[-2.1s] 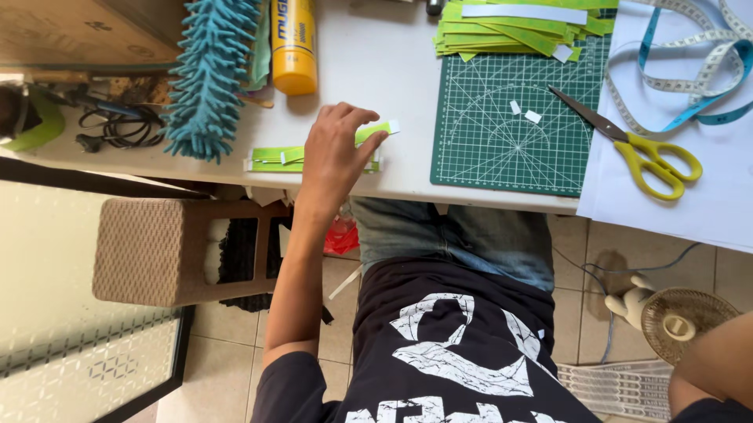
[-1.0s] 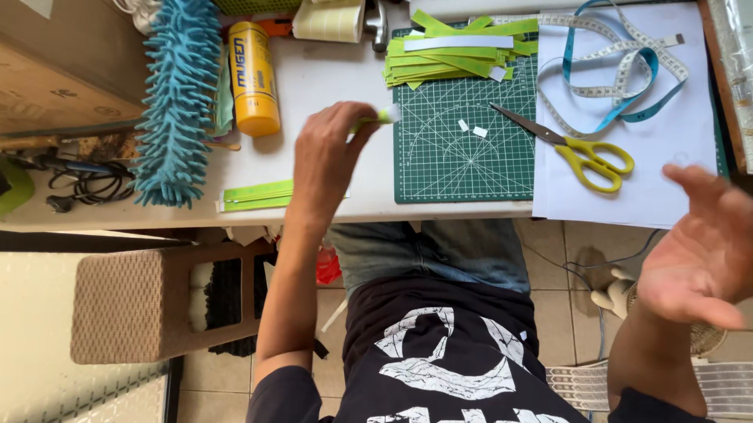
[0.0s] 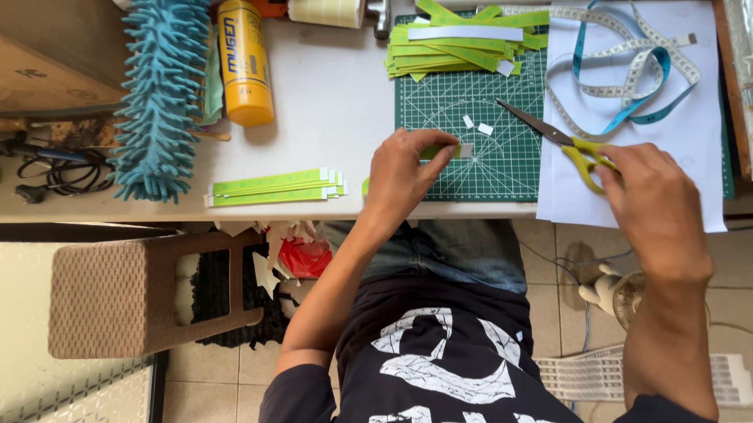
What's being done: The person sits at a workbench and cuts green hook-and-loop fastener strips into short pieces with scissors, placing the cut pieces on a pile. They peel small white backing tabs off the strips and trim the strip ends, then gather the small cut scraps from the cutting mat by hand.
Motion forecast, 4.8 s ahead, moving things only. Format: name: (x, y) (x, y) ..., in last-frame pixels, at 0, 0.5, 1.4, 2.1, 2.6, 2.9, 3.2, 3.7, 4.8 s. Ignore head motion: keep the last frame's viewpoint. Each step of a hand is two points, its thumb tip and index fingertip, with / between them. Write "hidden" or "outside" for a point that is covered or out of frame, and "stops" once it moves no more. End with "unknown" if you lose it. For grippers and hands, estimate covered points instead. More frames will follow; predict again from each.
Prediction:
yellow-green handled scissors: (573, 145) (563, 157) (537, 232) (507, 229) (504, 227) (503, 226) (503, 226) (504, 225) (506, 220)
green strip with white ends: (424, 156) (421, 161) (427, 156) (453, 181) (451, 184) (451, 184) (450, 183) stops
left hand: (454, 150)/(454, 144) (463, 146)/(463, 139) (457, 141)/(462, 132) (489, 169)/(492, 158) (486, 171)/(488, 159) stops
right hand: (597, 172)/(602, 151) (586, 183)/(591, 143) (527, 284)/(509, 243) (501, 273)/(483, 223) (497, 270)/(481, 222) (494, 265)/(481, 223) (491, 262)/(483, 225) (489, 261)/(484, 226) (492, 248)/(488, 227)

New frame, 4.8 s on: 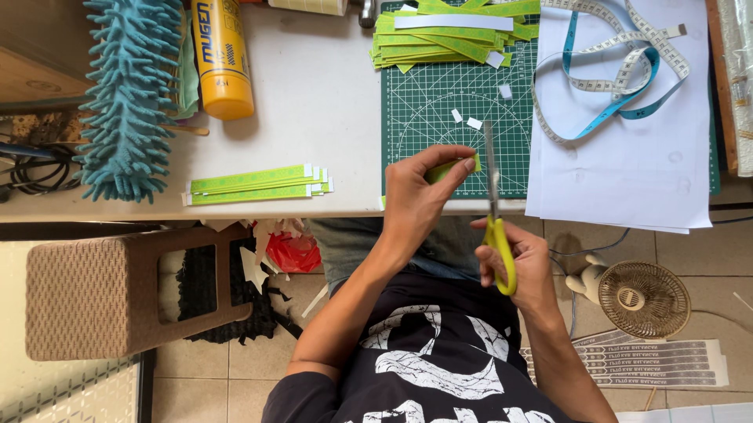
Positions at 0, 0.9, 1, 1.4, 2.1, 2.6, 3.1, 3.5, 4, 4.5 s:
yellow-green handled scissors: (494, 217) (565, 214) (502, 231) (481, 233) (481, 231) (482, 229) (483, 230) (479, 230) (471, 228) (527, 209)
green strip with white ends: (435, 175) (462, 205) (442, 200) (419, 179) (433, 187) (433, 187) (432, 185) (427, 183) (421, 183) hidden
left hand: (470, 165)/(472, 152) (429, 184)/(432, 177) (425, 166)/(430, 160) (453, 166)/(456, 154) (466, 181)/(466, 170) (467, 182)/(466, 170) (466, 182)/(466, 168) (460, 178)/(460, 165) (450, 178)/(451, 167) (475, 244)/(493, 218)
right hand: (480, 245)/(476, 224) (517, 237)/(528, 210) (485, 257)/(486, 228) (477, 279)/(460, 237) (473, 275)/(458, 233) (471, 271)/(459, 234) (467, 268)/(461, 235) (464, 268)/(459, 237) (458, 265)/(454, 242) (485, 246)/(497, 209)

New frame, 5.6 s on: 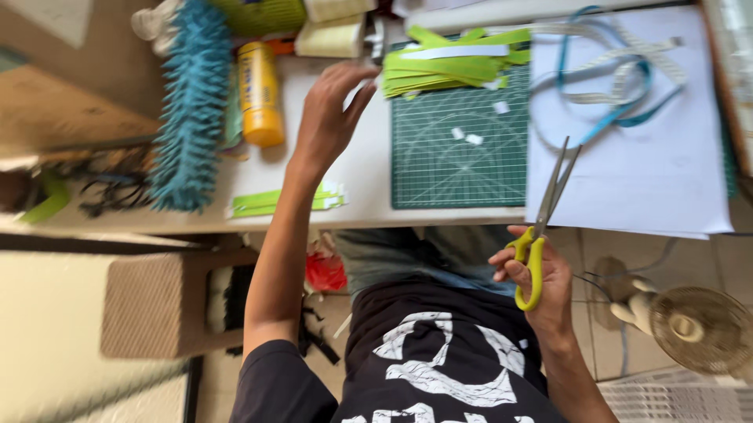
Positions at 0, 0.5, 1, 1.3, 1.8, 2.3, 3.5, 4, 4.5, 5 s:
yellow-green handled scissors: (538, 230) (493, 235) (488, 238) (490, 239) (500, 238) (493, 249) (494, 244) (495, 242) (495, 242) (527, 224)
green strip with white ends: hidden (285, 194) (286, 195) (294, 193) (336, 172) (435, 201) (438, 209) (436, 206) (435, 205) (443, 209)
left hand: (371, 88)/(370, 75) (313, 191)/(310, 178) (320, 189)/(312, 184) (321, 188)/(313, 182) (363, 169)/(360, 161) (461, 189)/(465, 176) (468, 201)/(471, 186) (468, 198)/(471, 183) (467, 197)/(469, 182) (474, 209)/(475, 185)
right hand: (510, 262)/(510, 231) (476, 266)/(473, 237) (470, 271)/(468, 242) (473, 271)/(470, 241) (486, 275)/(479, 239) (488, 291)/(472, 249) (482, 284)/(475, 246) (481, 280)/(478, 247) (479, 278)/(480, 249) (501, 259)/(498, 228)

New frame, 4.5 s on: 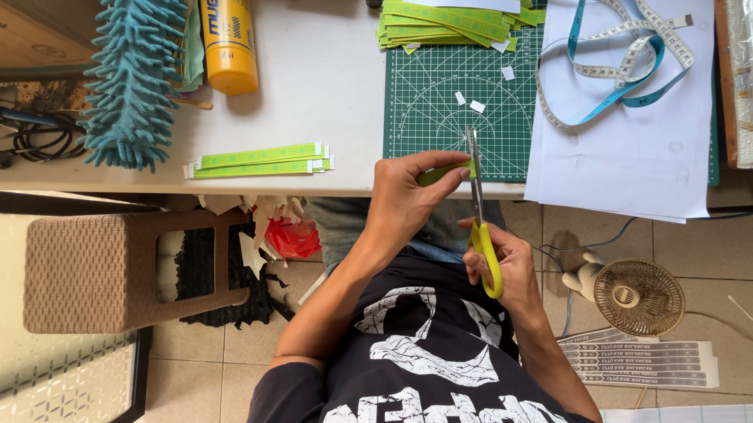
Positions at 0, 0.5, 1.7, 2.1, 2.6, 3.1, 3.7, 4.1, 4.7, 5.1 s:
yellow-green handled scissors: (480, 219) (516, 202) (491, 219) (479, 220) (478, 217) (478, 216) (478, 218) (478, 217) (491, 213) (519, 217)
green strip with white ends: (429, 177) (436, 182) (419, 183) (430, 172) (431, 177) (430, 176) (429, 176) (429, 175) (413, 172) (350, 44)
left hand: (464, 170)/(468, 154) (470, 184)/(473, 158) (437, 151)/(448, 147) (461, 165)/(461, 151) (464, 170)/(464, 156) (462, 169)/(463, 157) (462, 168)/(462, 156) (461, 166)/(462, 155) (434, 162)/(436, 149) (418, 32)/(415, 18)
right hand: (463, 255)/(462, 225) (488, 237)/(484, 204) (476, 263)/(469, 220) (471, 265)/(457, 223) (462, 260)/(458, 220) (461, 256)/(458, 221) (460, 258)/(459, 226) (458, 256)/(459, 226) (473, 244)/(470, 222) (499, 244)/(496, 222)

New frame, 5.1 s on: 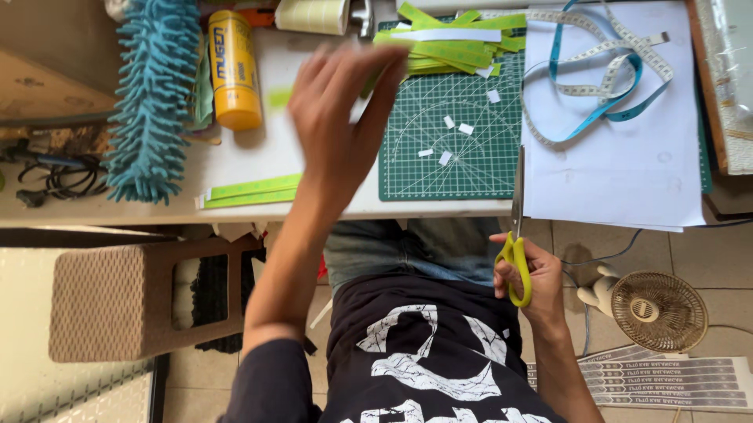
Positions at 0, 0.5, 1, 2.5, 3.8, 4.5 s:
yellow-green handled scissors: (515, 234) (532, 243) (488, 234) (484, 236) stops
green strip with white ends: (253, 188) (253, 188) (260, 183) (261, 131) (422, 201) (421, 204)
left hand: (396, 73)/(391, 62) outside (298, 177)/(292, 164) (279, 120)/(268, 118) (461, 194)/(462, 177) (462, 196)/(464, 180)
right hand: (497, 261)/(494, 239) (514, 268)/(510, 245) (475, 268)/(472, 244) (470, 269)/(467, 244) (472, 279)/(462, 237) (468, 277)/(463, 239)

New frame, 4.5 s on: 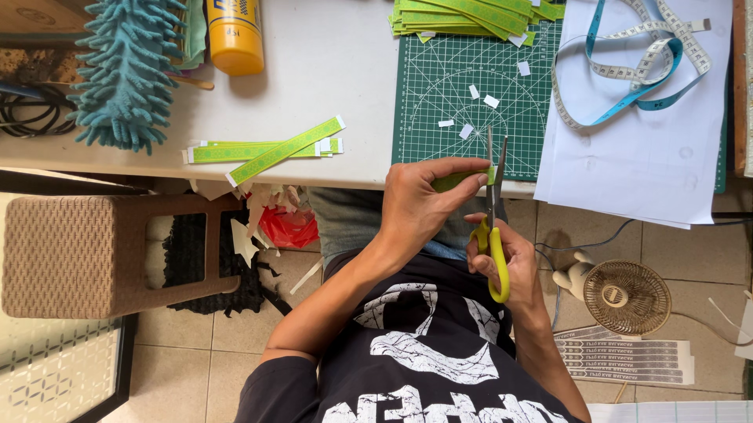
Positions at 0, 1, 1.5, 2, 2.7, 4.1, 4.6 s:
yellow-green handled scissors: (491, 222) (492, 219) (491, 215) (547, 212) (485, 226) stops
left hand: (482, 177)/(485, 159) (479, 172)/(483, 154) (476, 168)/(480, 152) (498, 238)/(516, 207) (435, 155)/(447, 151) (466, 178)/(470, 162) (469, 180)/(473, 165)
right hand: (475, 261)/(467, 221) (472, 257)/(469, 224) (471, 250)/(469, 226) (501, 237)/(513, 203) (466, 260)/(468, 224) (469, 272)/(456, 227) (469, 269)/(457, 227)

